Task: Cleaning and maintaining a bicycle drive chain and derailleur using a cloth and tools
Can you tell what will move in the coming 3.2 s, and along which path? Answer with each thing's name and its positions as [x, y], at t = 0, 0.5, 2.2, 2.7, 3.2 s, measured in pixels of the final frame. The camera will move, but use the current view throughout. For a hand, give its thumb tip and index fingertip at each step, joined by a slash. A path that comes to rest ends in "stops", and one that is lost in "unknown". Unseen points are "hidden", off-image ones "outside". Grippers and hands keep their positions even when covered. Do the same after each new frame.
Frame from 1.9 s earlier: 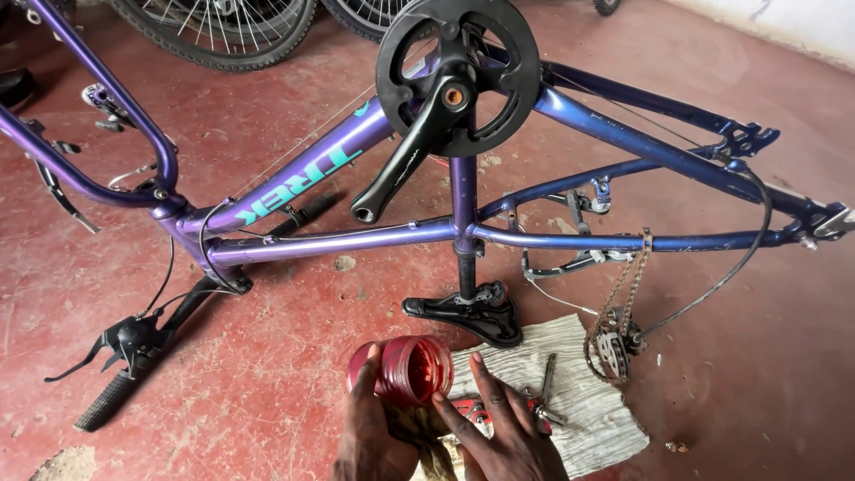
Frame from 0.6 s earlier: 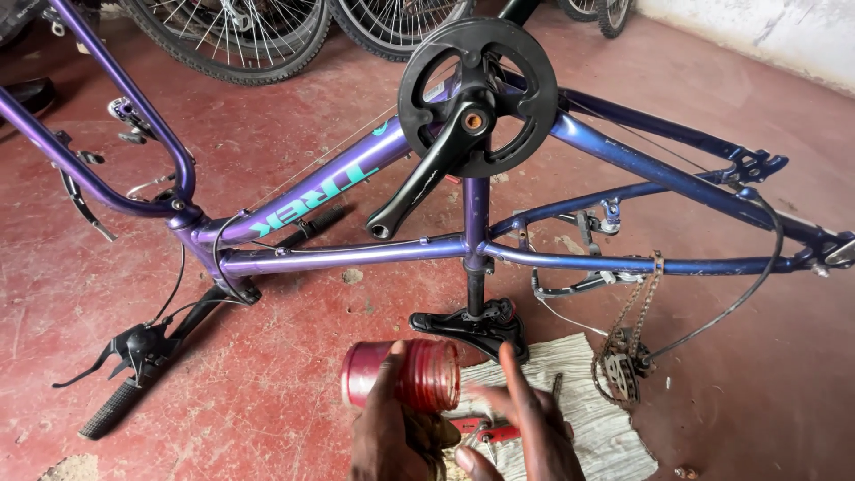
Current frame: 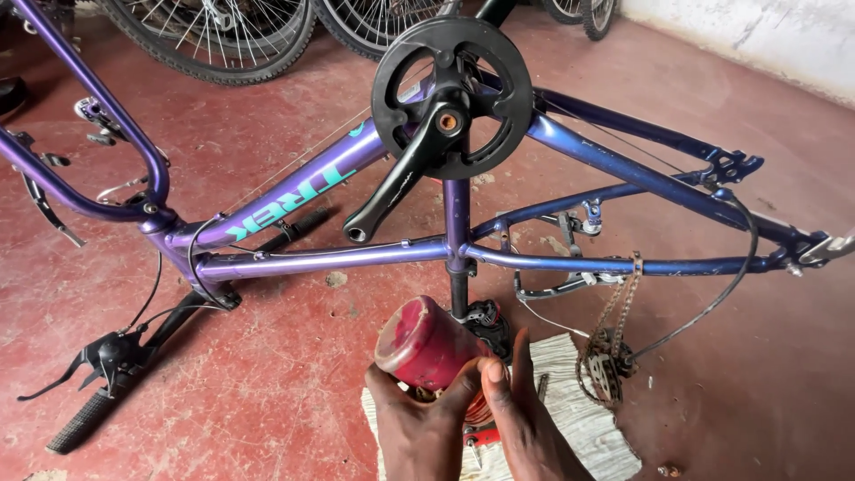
red plastic jar: [427, 347] [379, 372] [311, 438] hidden hidden
tan cloth rag: hidden hidden [469, 411] [740, 343] outside
left hand: [481, 368]/[416, 349] [411, 361]/[357, 373] unknown
right hand: [496, 370]/[522, 337] [560, 372]/[509, 331] [507, 427]/[502, 426] [786, 338]/[785, 350] outside

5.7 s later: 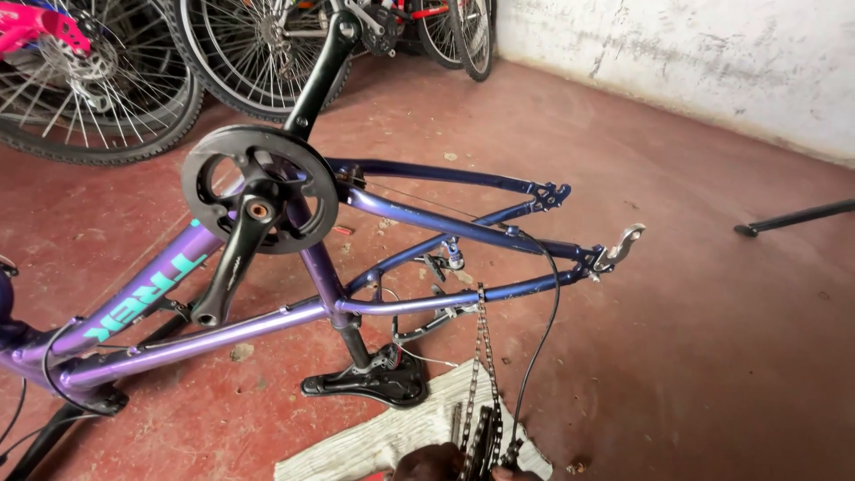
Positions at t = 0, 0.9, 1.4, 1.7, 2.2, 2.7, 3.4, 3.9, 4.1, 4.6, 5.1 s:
tan cloth rag: hidden hidden [616, 456] [610, 446] [605, 435] [545, 436] [430, 437] [451, 375] [576, 417] [661, 470] outside
rear derailleur: [486, 448] [487, 476] [547, 432] [524, 459] [562, 451] [507, 448] [488, 454] [474, 458] [505, 467] [582, 474] outside
rusty bicycle chain: [482, 374] [474, 383] [499, 378] [497, 377] [495, 360] [473, 341] [486, 337] [489, 323] [483, 355] [493, 344] [639, 474]
left hand: [459, 463]/[462, 464] [464, 480]/[468, 462] [494, 463]/[491, 409] [490, 466]/[504, 450] [476, 455]/[483, 433] [496, 451]/[487, 411] [446, 464]/[444, 427] [484, 471]/[462, 429] [492, 471]/[473, 425] [512, 416]/[534, 416] outside/[569, 436]

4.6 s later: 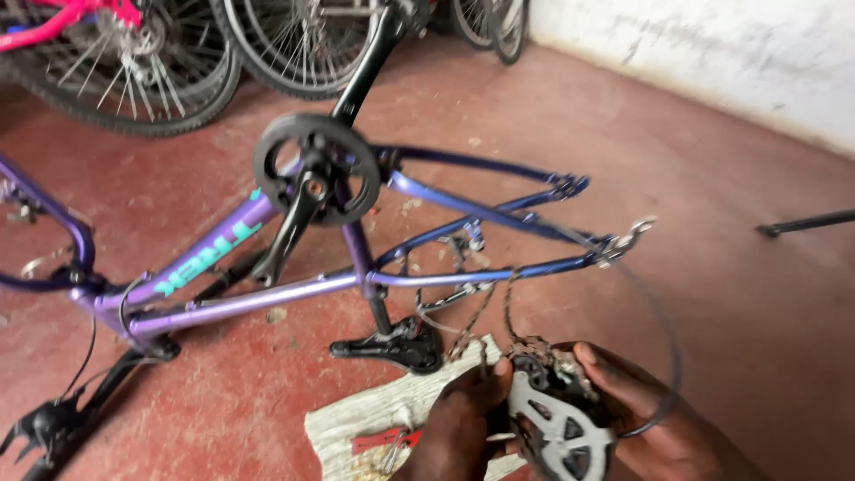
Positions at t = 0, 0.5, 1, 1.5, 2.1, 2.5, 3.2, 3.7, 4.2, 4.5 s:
tan cloth rag: [610, 408] [710, 467] outside [607, 453] [627, 478] [656, 414] [592, 336] [615, 363] [672, 300] [596, 473]
rear derailleur: [554, 414] [617, 415] [561, 364] [552, 340] [570, 392] [580, 344] [525, 332] [525, 375] [572, 314] [551, 294]
rusty bicycle chain: [492, 314] [595, 410] [514, 310] [555, 292] [546, 345] [594, 298] [516, 301] [507, 318] [551, 285] [534, 273]
left hand: [503, 368]/[521, 371] [555, 435]/[532, 360] [548, 405]/[537, 357] [520, 366]/[534, 329] [541, 453]/[531, 410] [527, 395]/[520, 366] [590, 346]/[535, 345] [554, 336]/[524, 333] [552, 375]/[536, 296] [559, 315]/[521, 274]
right hand: [586, 364]/[540, 367] [692, 384]/[662, 420] [652, 360]/[607, 418] [546, 367]/[534, 353] [582, 417]/[564, 421] [611, 350]/[587, 352] [532, 364]/[527, 350] [572, 292]/[534, 275] [670, 191]/[613, 251] [546, 415]/[543, 420]

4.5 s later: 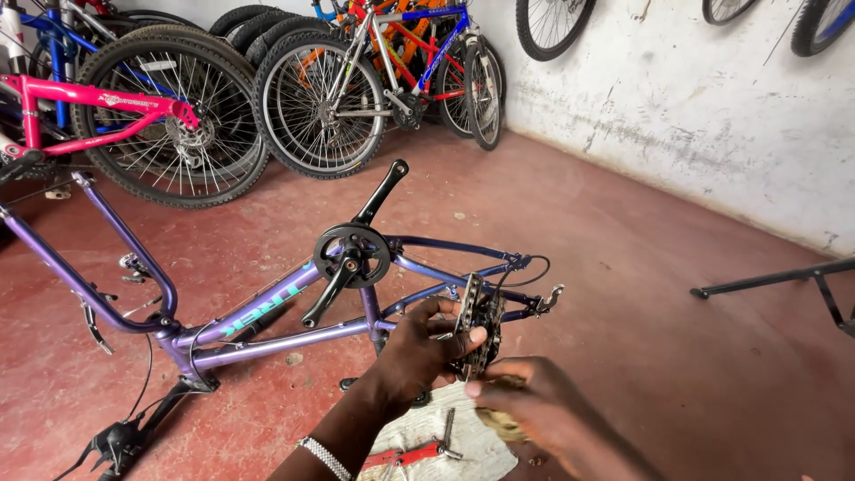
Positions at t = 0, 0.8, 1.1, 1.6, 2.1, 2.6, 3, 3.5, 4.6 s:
tan cloth rag: [501, 418] [575, 329] [619, 324] [625, 377] [593, 339] [619, 377] [576, 438] [594, 417] [654, 264]
rear derailleur: [478, 325] [499, 326] [496, 332] [467, 334] [485, 365] [506, 409] [509, 440] [533, 433] [612, 246]
rusty bicycle chain: [470, 314] [529, 304] [559, 317] [544, 327] [537, 344] [511, 342] [492, 352] [500, 364] [527, 284]
left hand: [478, 334]/[466, 314] [486, 335]/[488, 322] [483, 335]/[488, 333] [458, 335]/[465, 312] [467, 367]/[486, 355] [476, 418]/[495, 399] [486, 434]/[496, 430] [480, 367]/[479, 387] [472, 335]/[476, 335]
right hand: [476, 388]/[477, 394] [598, 284]/[584, 297] [637, 275]/[629, 295] [598, 322]/[616, 358] [585, 302]/[575, 311] [594, 334]/[596, 355] [552, 401]/[550, 413] [578, 377]/[570, 392] [650, 270]/[650, 247]

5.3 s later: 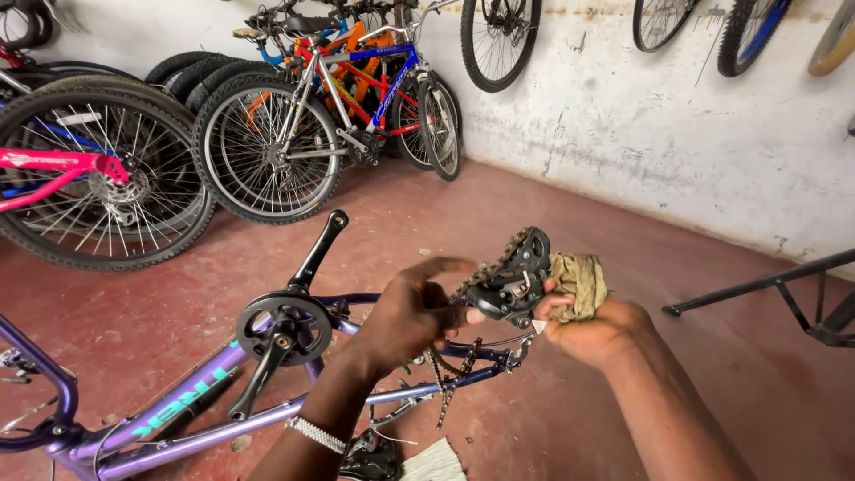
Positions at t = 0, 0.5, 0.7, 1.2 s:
tan cloth rag: [578, 286] [530, 335] [531, 343] [515, 336]
rear derailleur: [514, 281] [497, 273] [497, 289] [499, 277]
left hand: [479, 313]/[466, 269] [455, 303]/[467, 282] [450, 319]/[466, 299] [452, 291]/[465, 280]
right hand: [582, 280]/[578, 263] [514, 280]/[508, 307] [517, 291]/[497, 300] [514, 280]/[498, 291]

